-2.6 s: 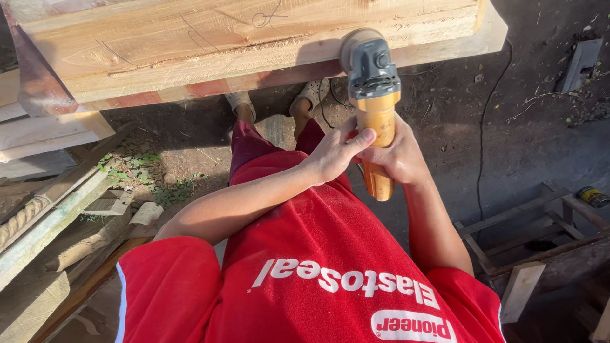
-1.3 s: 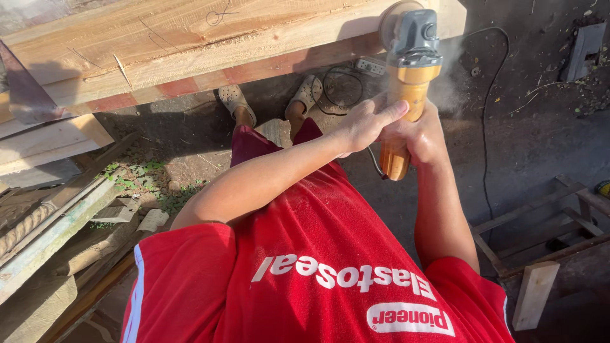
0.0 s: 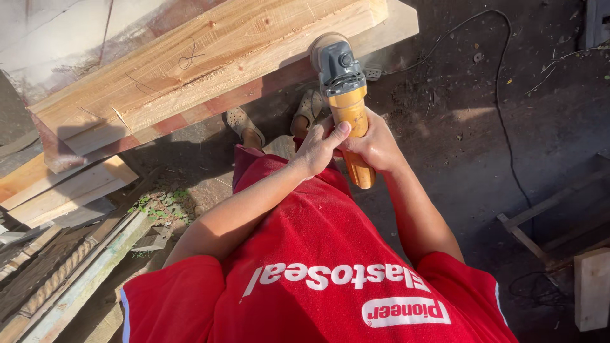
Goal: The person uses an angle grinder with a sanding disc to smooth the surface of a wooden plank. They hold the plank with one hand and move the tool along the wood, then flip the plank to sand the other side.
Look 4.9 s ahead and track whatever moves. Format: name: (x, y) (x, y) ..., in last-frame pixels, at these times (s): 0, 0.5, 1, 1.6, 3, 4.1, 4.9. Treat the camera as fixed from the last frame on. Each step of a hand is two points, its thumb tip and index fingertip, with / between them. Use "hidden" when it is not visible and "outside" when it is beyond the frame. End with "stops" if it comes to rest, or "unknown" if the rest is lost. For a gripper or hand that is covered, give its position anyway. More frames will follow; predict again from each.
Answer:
yellow and grey angle grinder: (348, 105) (285, 111) (319, 96) (197, 137) (198, 124) (237, 103) (191, 124)
left hand: (353, 117)/(361, 107) (285, 135)/(301, 129) (320, 112)/(336, 103) (198, 152)/(224, 136) (198, 141)/(225, 132) (235, 119)/(259, 113) (188, 142)/(218, 133)
right hand: (337, 137)/(340, 112) (286, 153)/(289, 128) (310, 133)/(312, 112) (192, 171)/(189, 143) (190, 162)/(193, 134) (227, 141)/(232, 119) (187, 161)/(190, 135)

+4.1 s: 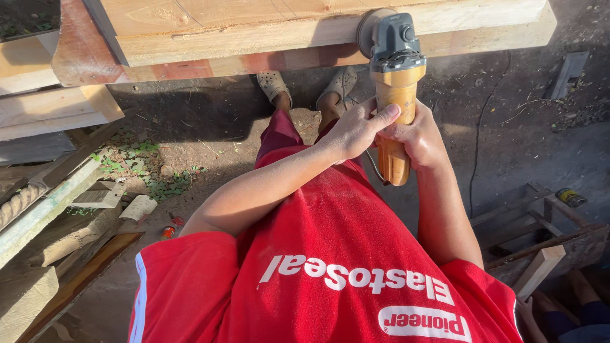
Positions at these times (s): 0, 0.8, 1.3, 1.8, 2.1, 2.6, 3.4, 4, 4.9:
yellow and grey angle grinder: (396, 91) (338, 97) (326, 106) (304, 101) (316, 105) (327, 93) (351, 102) (344, 93) (342, 100)
left hand: (394, 108)/(397, 105) (336, 117)/(346, 113) (324, 127)/(333, 116) (305, 124)/(319, 116) (317, 123)/(330, 116) (330, 117)/(335, 111) (346, 115)/(357, 111) (337, 106)/(347, 104) outside
right hand: (378, 128)/(380, 105) (329, 139)/(328, 108) (318, 149)/(316, 111) (303, 148)/(301, 111) (308, 149)/(306, 111) (319, 139)/(318, 106) (339, 137)/(345, 109) (335, 129)/(337, 102) (336, 139)/(339, 117)

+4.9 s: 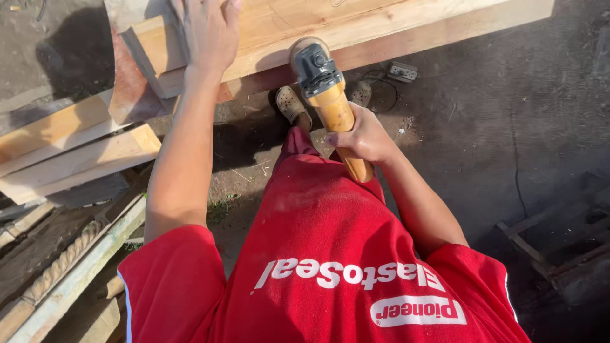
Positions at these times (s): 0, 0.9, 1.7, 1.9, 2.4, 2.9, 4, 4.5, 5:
yellow and grey angle grinder: (330, 103) (361, 90) (383, 82) (464, 60) (441, 73) (362, 103) (380, 86) (381, 92) (253, 133)
left hand: (237, 4)/outside (225, 3)/outside (177, 39)/(143, 21) (181, 40)/(147, 22) (179, 44)/(145, 27) (178, 48)/(139, 37) (179, 40)/(146, 20) (170, 51)/(134, 27) (183, 70)/(166, 60)
right hand: (332, 140)/(332, 119) (353, 118)/(356, 101) (375, 119)/(377, 103) (440, 92)/(442, 82) (425, 105)/(427, 92) (358, 135)/(359, 118) (381, 123)/(379, 102) (371, 126)/(366, 110) (255, 172)/(255, 148)

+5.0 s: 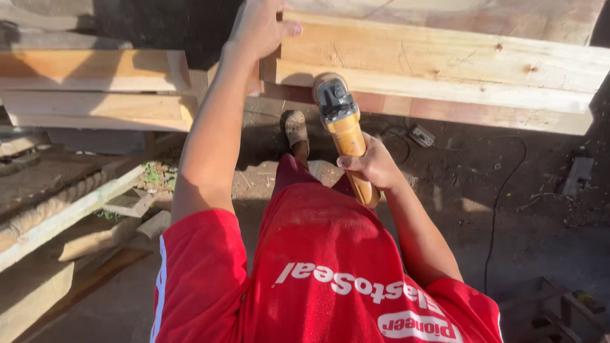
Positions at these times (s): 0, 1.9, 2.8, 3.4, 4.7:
yellow and grey angle grinder: (346, 131) (342, 117) (342, 114) (440, 140) (287, 111)
right hand: (334, 164)/(337, 144) (328, 141)/(334, 132) (325, 137)/(333, 127) (413, 157)/(411, 152) (285, 141)/(289, 122)

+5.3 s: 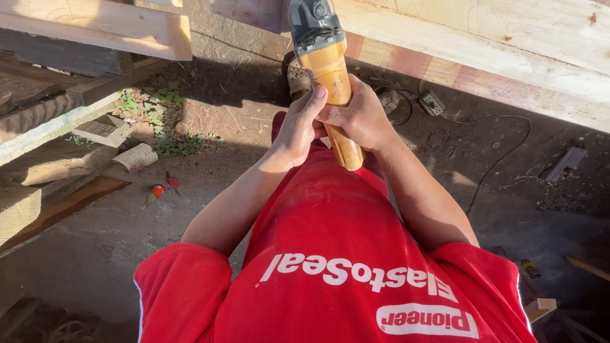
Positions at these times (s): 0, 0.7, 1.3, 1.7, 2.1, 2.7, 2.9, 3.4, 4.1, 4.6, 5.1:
yellow and grey angle grinder: (327, 67) (395, 79) (401, 104) (442, 102) (528, 116) (515, 117) (553, 127) (532, 127) (355, 83) (315, 79) (394, 96)
left hand: (316, 93)/(333, 89) (385, 99)/(400, 99) (393, 119)/(405, 115) (430, 120)/(435, 122) (522, 129)/(511, 128) (508, 130)/(496, 130) (536, 141)/(520, 141) (515, 135)/(502, 131) (350, 103)/(370, 99) (308, 97)/(330, 93) (384, 113)/(394, 108)
right hand: (319, 114)/(321, 87) (379, 121)/(383, 96) (383, 142)/(387, 115) (427, 142)/(431, 112) (510, 149)/(513, 125) (506, 151)/(508, 124) (527, 154)/(529, 133) (500, 149)/(500, 130) (345, 127)/(350, 97) (302, 121)/(306, 93) (369, 132)/(373, 106)

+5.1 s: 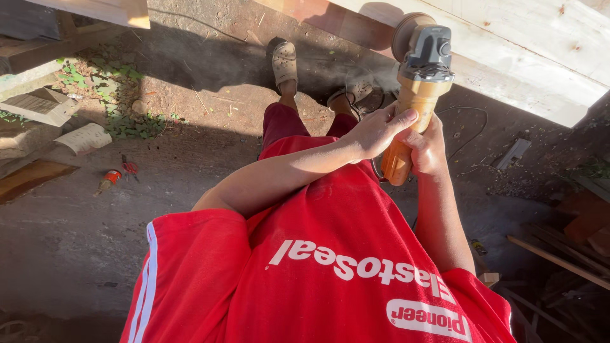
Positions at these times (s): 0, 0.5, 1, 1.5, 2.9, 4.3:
yellow and grey angle grinder: (418, 97) (311, 60) (395, 73) (463, 72) (479, 76) (530, 98)
left hand: (407, 113)/(412, 110) (306, 86)/(325, 82) (356, 91)/(362, 85) outside outside outside
right hand: (394, 131)/(396, 106) (305, 107)/(311, 74) (371, 117)/(372, 87) (435, 102)/(437, 89) (459, 93)/(453, 89) (501, 110)/(497, 103)

